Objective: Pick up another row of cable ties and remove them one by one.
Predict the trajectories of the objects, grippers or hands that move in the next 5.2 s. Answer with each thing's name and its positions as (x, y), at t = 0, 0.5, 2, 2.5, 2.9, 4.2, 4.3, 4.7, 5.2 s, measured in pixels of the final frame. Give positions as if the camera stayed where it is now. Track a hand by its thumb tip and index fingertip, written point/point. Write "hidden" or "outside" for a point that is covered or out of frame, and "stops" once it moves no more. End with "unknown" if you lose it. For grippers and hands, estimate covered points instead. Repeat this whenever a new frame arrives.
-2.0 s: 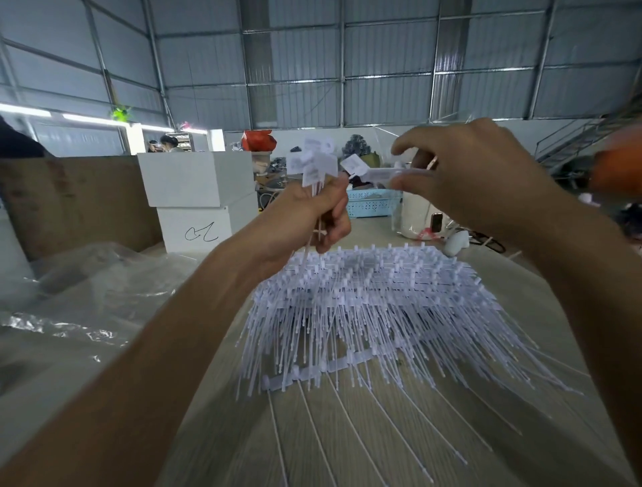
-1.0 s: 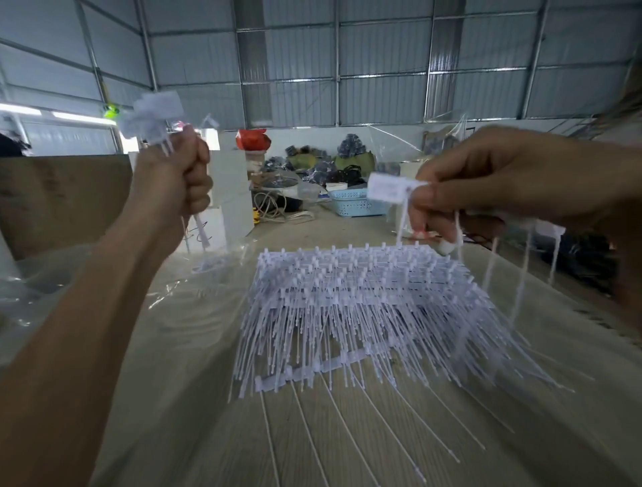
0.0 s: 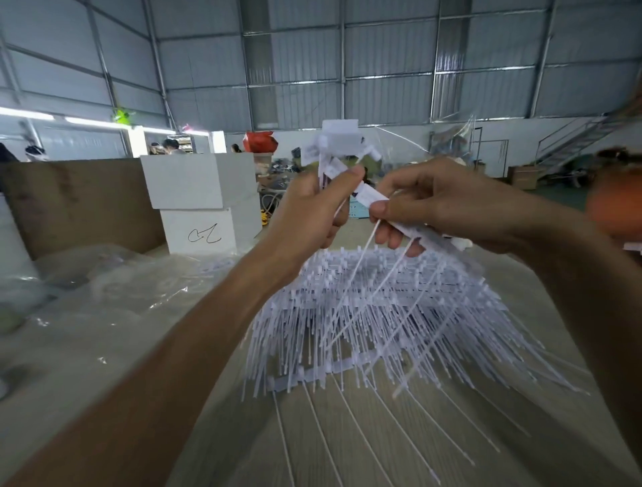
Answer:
bunch of white cable ties: (331, 161) (334, 170) (324, 193) (309, 159) (323, 158) (324, 170) (325, 167) (313, 172) (243, 148)
short row of white cable ties: (413, 229) (383, 206) (412, 206) (375, 212) (404, 232) (386, 182) (387, 176) (381, 180) (367, 193)
left hand: (357, 168)/(345, 199) (352, 182)/(351, 222) (331, 236)/(339, 227) (336, 162)/(350, 192) (363, 187)/(355, 203) (365, 190)/(362, 207) (359, 184)/(354, 205) (330, 175)/(333, 200) (270, 152)/(286, 169)
right hand: (372, 209)/(375, 223) (377, 198)/(404, 215) (386, 215)/(379, 212) (365, 227)/(361, 202) (369, 216)/(366, 194) (380, 165)/(391, 173) (382, 165)/(393, 173) (379, 175)/(377, 164) (367, 193)/(361, 203)

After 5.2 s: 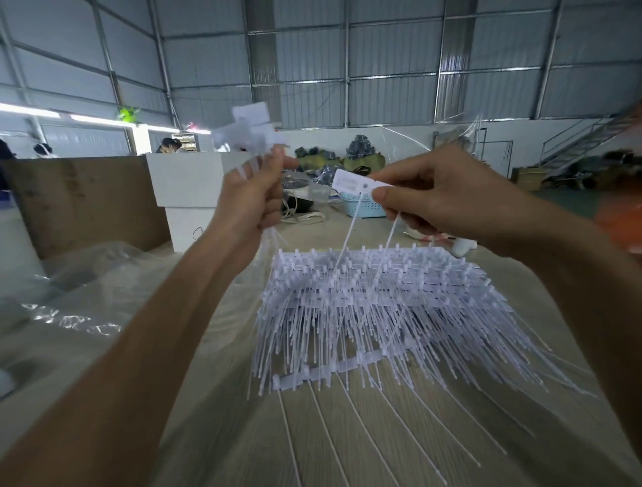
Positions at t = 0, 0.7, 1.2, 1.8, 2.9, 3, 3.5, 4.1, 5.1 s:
bunch of white cable ties: (251, 146) (318, 162) (320, 166) (324, 173) (260, 159) (255, 152) (299, 157) (304, 169) (316, 168)
short row of white cable ties: (376, 191) (387, 201) (380, 199) (376, 192) (382, 206) (379, 197) (376, 165) (357, 191) (359, 193)
left hand: (278, 149)/(294, 167) (356, 183)/(356, 201) (340, 185)/(344, 209) (340, 184)/(353, 199) (286, 169)/(289, 169) (290, 166)/(301, 169) (340, 161)/(343, 185) (347, 180)/(337, 196) (351, 170)/(347, 218)
right hand: (376, 191)/(370, 201) (379, 196)/(373, 211) (356, 204)/(365, 206) (380, 194)/(360, 181) (383, 200)/(384, 205) (378, 192)/(376, 197) (386, 160)/(382, 172) (366, 198)/(366, 211) (363, 190)/(357, 189)

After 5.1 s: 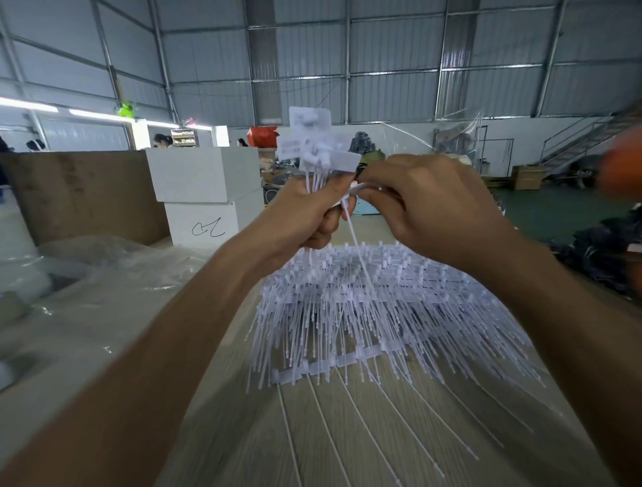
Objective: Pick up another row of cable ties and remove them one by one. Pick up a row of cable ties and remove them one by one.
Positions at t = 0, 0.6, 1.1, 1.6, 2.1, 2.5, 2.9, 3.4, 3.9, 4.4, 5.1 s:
bunch of white cable ties: (316, 163) (360, 170) (337, 170) (326, 166) (354, 188) (320, 178) (86, 296) (197, 277) (226, 266) (217, 264) (217, 264)
short row of white cable ties: (359, 188) (437, 152) (361, 210) (386, 154) (390, 164) hidden hidden hidden hidden hidden hidden
left hand: (352, 165)/(347, 213) (371, 192)/(369, 222) (359, 174)/(363, 192) (350, 170)/(361, 199) (381, 190)/(374, 228) (325, 190)/(317, 223) (67, 317)/(86, 296) (182, 285)/(176, 277) (220, 273)/(210, 261) (145, 258)/(150, 262) (300, 259)/(282, 266)
right hand: (363, 185)/(357, 185) (430, 154)/(430, 173) (346, 221)/(336, 219) (378, 160)/(368, 150) (383, 167)/(369, 175) (353, 188)/(335, 197) (325, 226)/(307, 221) (308, 246)/(292, 245) (316, 245)/(302, 248) (337, 249)/(328, 251) (364, 290)/(357, 287)

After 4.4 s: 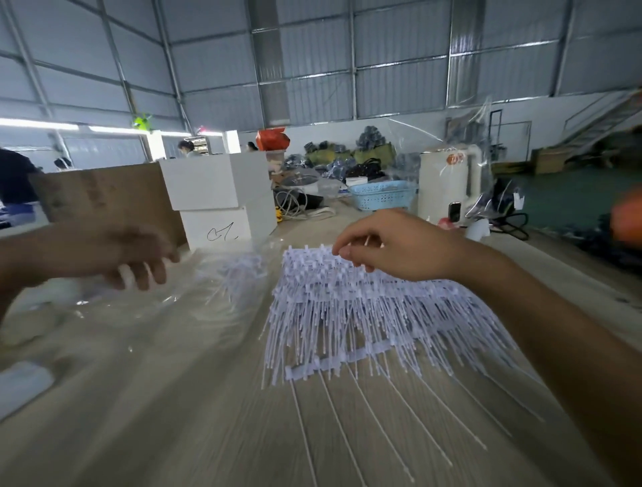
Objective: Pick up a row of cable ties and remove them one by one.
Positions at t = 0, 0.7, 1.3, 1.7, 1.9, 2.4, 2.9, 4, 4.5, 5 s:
long row of white cable ties: hidden (377, 261) (375, 258) (375, 263) (375, 264) (390, 227) (409, 173) (335, 100) (316, 143) (418, 113)
left hand: (164, 267)/(168, 270) (310, 259)/(294, 267) (294, 236)/(300, 240) (297, 245)/(299, 242) (299, 243)/(297, 239) (303, 204)/(300, 186) (291, 162)/(283, 136) (247, 100)/(245, 76) (290, 73)/(282, 49) (356, 76)/(349, 25)
right hand: (341, 249)/(333, 251) (371, 288)/(366, 285) (389, 262)/(381, 262) (390, 267)/(383, 269) (390, 268)/(382, 270) (392, 260)/(384, 261) (428, 187)/(418, 180) (409, 160)/(404, 128) (403, 108)/(413, 74) (408, 141)/(392, 125)

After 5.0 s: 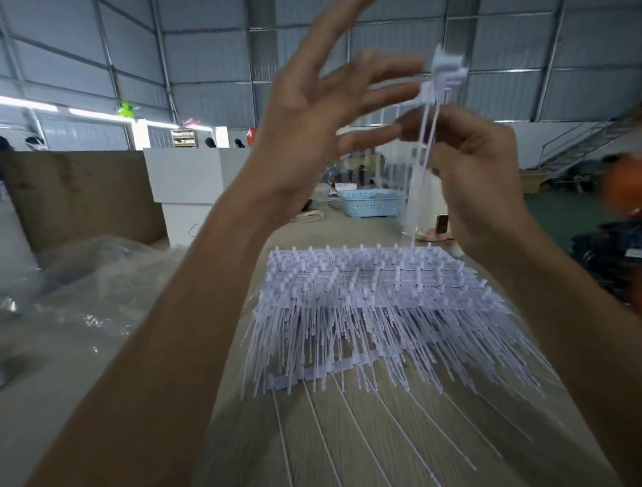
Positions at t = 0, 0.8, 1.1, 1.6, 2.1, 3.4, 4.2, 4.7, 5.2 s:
long row of white cable ties: (426, 115) (422, 100) (422, 131) (395, 217) (391, 243) (435, 117) (432, 295) (430, 289) (441, 290)
left hand: (369, 67)/(364, 15) (296, 173)/(259, 148) (299, 195)/(294, 176) (279, 179)/(286, 180) (310, 182)/(317, 179) (285, 155)/(291, 146) (350, 216)/(350, 212) (353, 209)/(353, 212) (352, 233)/(352, 226)
right hand: (414, 145)/(399, 126) (480, 158)/(502, 140) (470, 165)/(490, 131) (465, 197)/(457, 190) (412, 162)/(397, 149) (438, 134)/(438, 101) (363, 252)/(362, 259) (368, 236)/(362, 256) (362, 235)/(360, 250)

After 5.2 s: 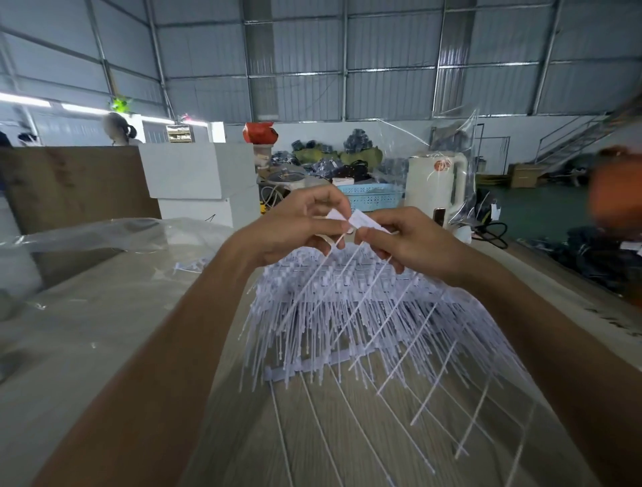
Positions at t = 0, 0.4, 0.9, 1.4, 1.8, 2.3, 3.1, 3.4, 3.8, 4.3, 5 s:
long row of white cable ties: (436, 281) (438, 337) (433, 344) (432, 360) (432, 330) (430, 333) (425, 337) (418, 336) (420, 330) (441, 329) (432, 314)
small bunch of white cable ties: hidden (324, 225) (330, 261) (318, 274) (298, 282) (298, 298) (295, 306) (291, 307) (292, 312) (279, 301) (278, 267)
left hand: (348, 226)/(348, 219) (334, 223)/(338, 218) (341, 263)/(340, 266) (326, 252)/(331, 267) (300, 252)/(316, 251) (313, 262)/(322, 274) (336, 272)/(337, 311) (316, 279)/(320, 314) (343, 274)/(336, 310) (337, 281)/(313, 311) (306, 237)/(308, 243)
right hand: (358, 228)/(356, 242) (369, 273)/(364, 277) (370, 278)/(358, 276) (367, 290)/(366, 280) (356, 285)/(346, 284) (364, 302)/(357, 295) (344, 308)/(351, 327) (326, 306)/(350, 315) (350, 305)/(350, 314) (380, 330)/(386, 348) (361, 273)/(364, 297)

